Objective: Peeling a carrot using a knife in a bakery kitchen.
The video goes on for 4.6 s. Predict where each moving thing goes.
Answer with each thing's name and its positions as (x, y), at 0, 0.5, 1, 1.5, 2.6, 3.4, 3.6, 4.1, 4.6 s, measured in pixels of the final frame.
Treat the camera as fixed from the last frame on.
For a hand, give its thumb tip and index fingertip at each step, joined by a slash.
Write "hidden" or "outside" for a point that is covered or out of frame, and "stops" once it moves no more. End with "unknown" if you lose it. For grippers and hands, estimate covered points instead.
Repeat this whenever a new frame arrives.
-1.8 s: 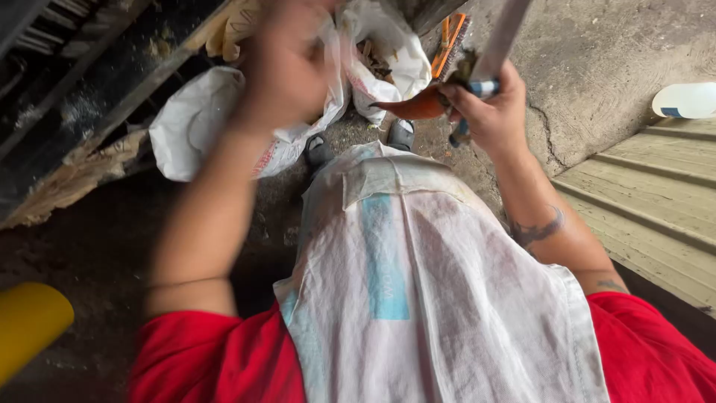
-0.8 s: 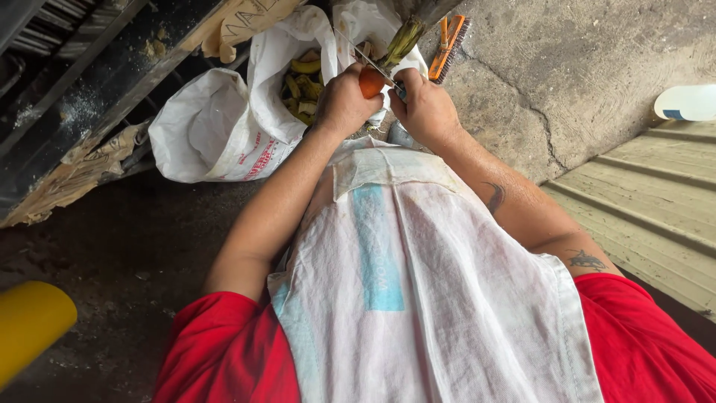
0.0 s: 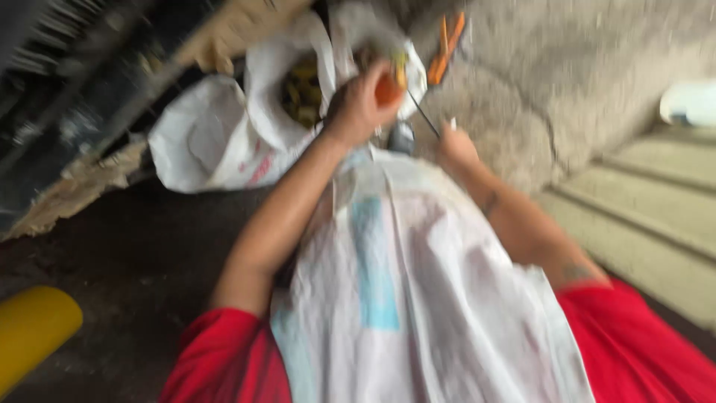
orange carrot: (386, 90) (371, 95) (298, 145) (283, 84) (323, 31) (325, 33) stops
knife with blue handle: (430, 121) (401, 53) (320, 113) (329, 76) (326, 62) (339, 49) (334, 57) stops
left hand: (398, 104)/(388, 66) (374, 107)/(362, 40) (315, 154)/(308, 103) (279, 110)/(239, 84) (304, 10)/(320, 14) (306, 21)/(330, 29) (307, 18)/(326, 20) (311, 22)/(331, 33) (312, 21)/(334, 29)
right hand: (432, 112)/(438, 105) (382, 77)/(384, 75) (315, 108)/(307, 134) (312, 78)/(312, 87) (359, 68)/(354, 44) (372, 60)/(371, 36) (361, 69)/(357, 44) (363, 60)/(361, 37) (360, 64)/(355, 39)

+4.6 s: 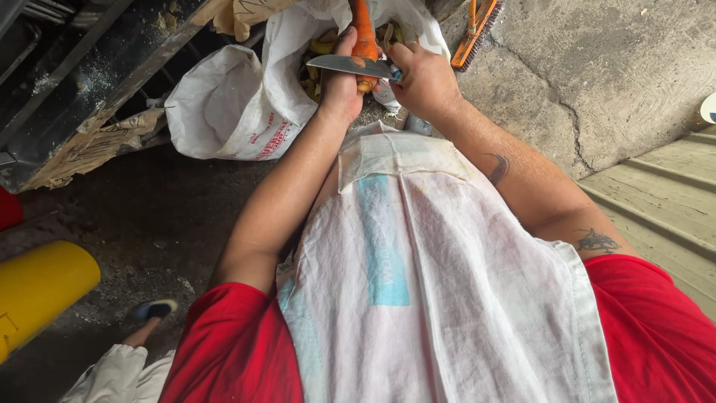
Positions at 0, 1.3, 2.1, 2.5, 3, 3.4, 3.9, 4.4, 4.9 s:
orange carrot: (365, 46) (368, 70) (372, 75) (377, 79) (380, 51) (380, 55) (367, 36) (369, 36) (373, 36)
knife with blue handle: (366, 67) (374, 57) (373, 52) (397, 30) (392, 32) (458, 118) (371, 62) (376, 65) (377, 64)
left hand: (348, 31)/(370, 39) (360, 54)/(376, 65) (365, 59)/(378, 57) (371, 68)/(383, 49) (379, 68)/(372, 36) (379, 63)/(374, 35) (355, 15)/(370, 25) (353, 15)/(365, 22) (355, 16)/(358, 8)
right hand: (395, 79)/(393, 53) (400, 69)/(400, 48) (399, 74)/(406, 56) (413, 62)/(419, 42) (401, 57)/(405, 40) (463, 138)/(469, 138) (398, 82)/(406, 59) stops

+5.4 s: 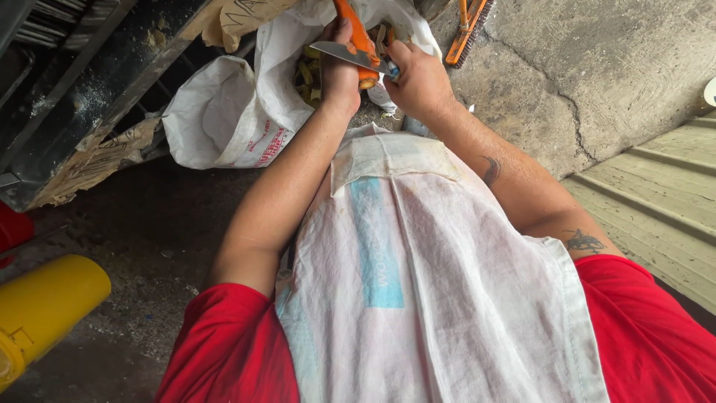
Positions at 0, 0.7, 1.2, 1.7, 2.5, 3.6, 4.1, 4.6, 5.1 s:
orange carrot: (360, 41) (363, 44) (362, 52) (363, 47) (365, 69) (354, 47) (355, 39) (352, 40) (362, 44)
knife with blue handle: (365, 59) (365, 55) (368, 50) (368, 57) (370, 49) (383, 57) (359, 68) (367, 61) (375, 51)
left hand: (340, 26)/(350, 20) (348, 29)/(363, 26) (349, 32)/(360, 24) (345, 33)/(358, 21) (352, 41)/(370, 45) (339, 25)/(356, 28) (331, 23)/(346, 20) (336, 18)/(349, 22) (343, 22)/(358, 17)
right hand: (387, 81)/(393, 57) (388, 73)/(391, 52) (388, 70)/(392, 48) (390, 77)/(395, 54) (391, 70)/(394, 47) (389, 80)/(400, 69) (385, 86)/(391, 60) (391, 82)/(396, 58) (394, 75)/(402, 54)

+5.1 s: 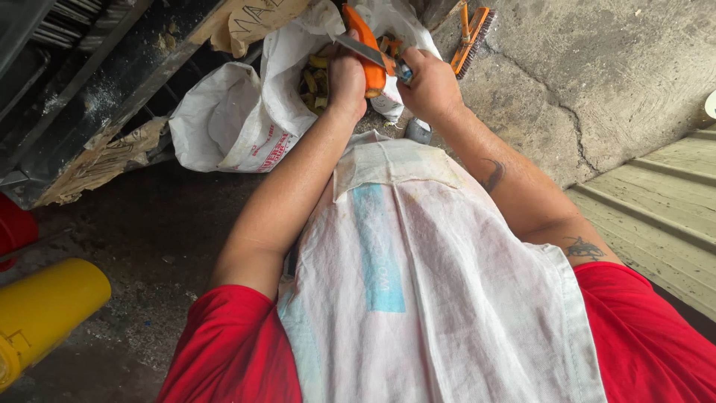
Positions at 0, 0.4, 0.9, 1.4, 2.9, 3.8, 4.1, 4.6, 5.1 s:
orange carrot: (368, 52) (369, 48) (370, 52) (361, 55) (362, 56) (368, 60) (367, 63) (374, 65) (376, 68)
knife with blue handle: (380, 58) (373, 62) (384, 55) (366, 85) (370, 83) (372, 83) (376, 78) (374, 70) (376, 65)
left hand: (350, 30)/(364, 26) (353, 29)/(365, 24) (354, 31)/(366, 30) (342, 30)/(363, 41) (348, 37)/(367, 42) (355, 44)/(372, 46) (352, 45)/(369, 46) (359, 50)/(373, 48) (360, 50)/(377, 43)
right hand: (399, 82)/(406, 62) (397, 85)/(403, 62) (402, 75)/(406, 58) (391, 98)/(394, 73) (392, 96)/(391, 71) (395, 90)/(397, 70) (399, 90)/(403, 70) (401, 81)/(405, 62) (402, 76)/(404, 55)

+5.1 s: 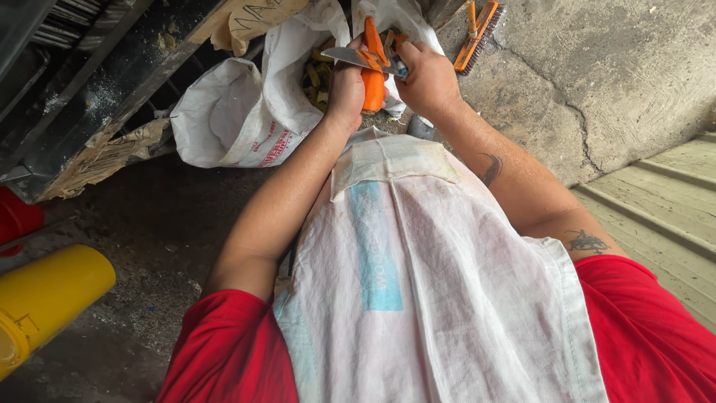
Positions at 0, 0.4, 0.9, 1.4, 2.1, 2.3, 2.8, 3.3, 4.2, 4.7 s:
orange carrot: (374, 65) (377, 79) (378, 85) (379, 77) (387, 56) (377, 66) (363, 51) stops
knife with blue handle: (375, 62) (384, 49) (391, 40) (403, 44) (412, 47) (421, 47) (365, 88) (379, 62) (370, 80) (371, 85)
left hand: (358, 46)/(375, 39) (366, 56)/(377, 43) (372, 65)/(375, 46) (383, 66)/(376, 41) (397, 70)/(384, 26) (379, 50)/(380, 28) (345, 18)/(363, 28) (342, 22)/(359, 29) (352, 21)/(366, 30) (349, 21)/(364, 28)
right hand: (400, 73)/(403, 51) (401, 69)/(403, 45) (401, 65)/(407, 45) (410, 63)/(415, 49) (403, 71)/(409, 56) (411, 87)/(420, 79) (388, 97)/(389, 69) (406, 80)/(406, 55) (393, 88)/(398, 65) (393, 91)/(394, 69)

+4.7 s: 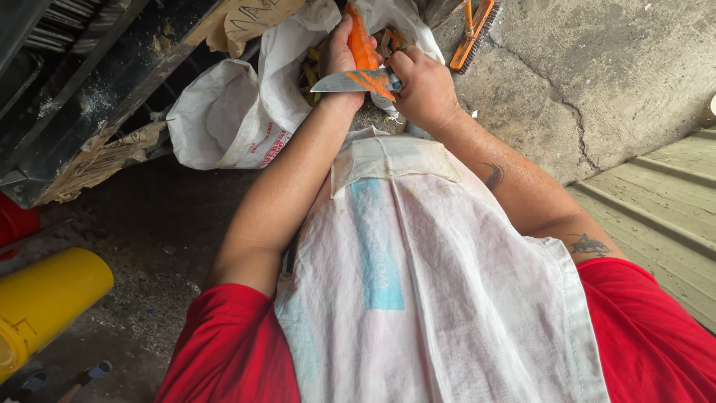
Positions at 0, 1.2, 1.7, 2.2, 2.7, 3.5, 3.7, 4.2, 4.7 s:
orange carrot: (360, 47) (364, 49) (364, 50) (365, 58) (372, 61) (383, 77) (381, 79) (358, 57) (358, 60)
knife with blue handle: (368, 82) (371, 61) (372, 66) (373, 57) (377, 51) (397, 40) (411, 45) (366, 93) (377, 58)
left hand: (346, 17)/(361, 25) (351, 25)/(362, 23) (353, 27)/(358, 17) (353, 31)/(359, 20) (359, 38)/(369, 29) (377, 54)/(385, 42) (376, 53)/(385, 39) (344, 31)/(359, 28) (340, 41)/(355, 34)
right hand: (391, 88)/(392, 65) (397, 80)/(398, 58) (393, 84)/(395, 60) (394, 76)/(398, 56) (395, 69)/(399, 48) (399, 62)/(401, 47) (406, 70)/(412, 63) (386, 98)/(389, 76) (402, 85)/(403, 63)

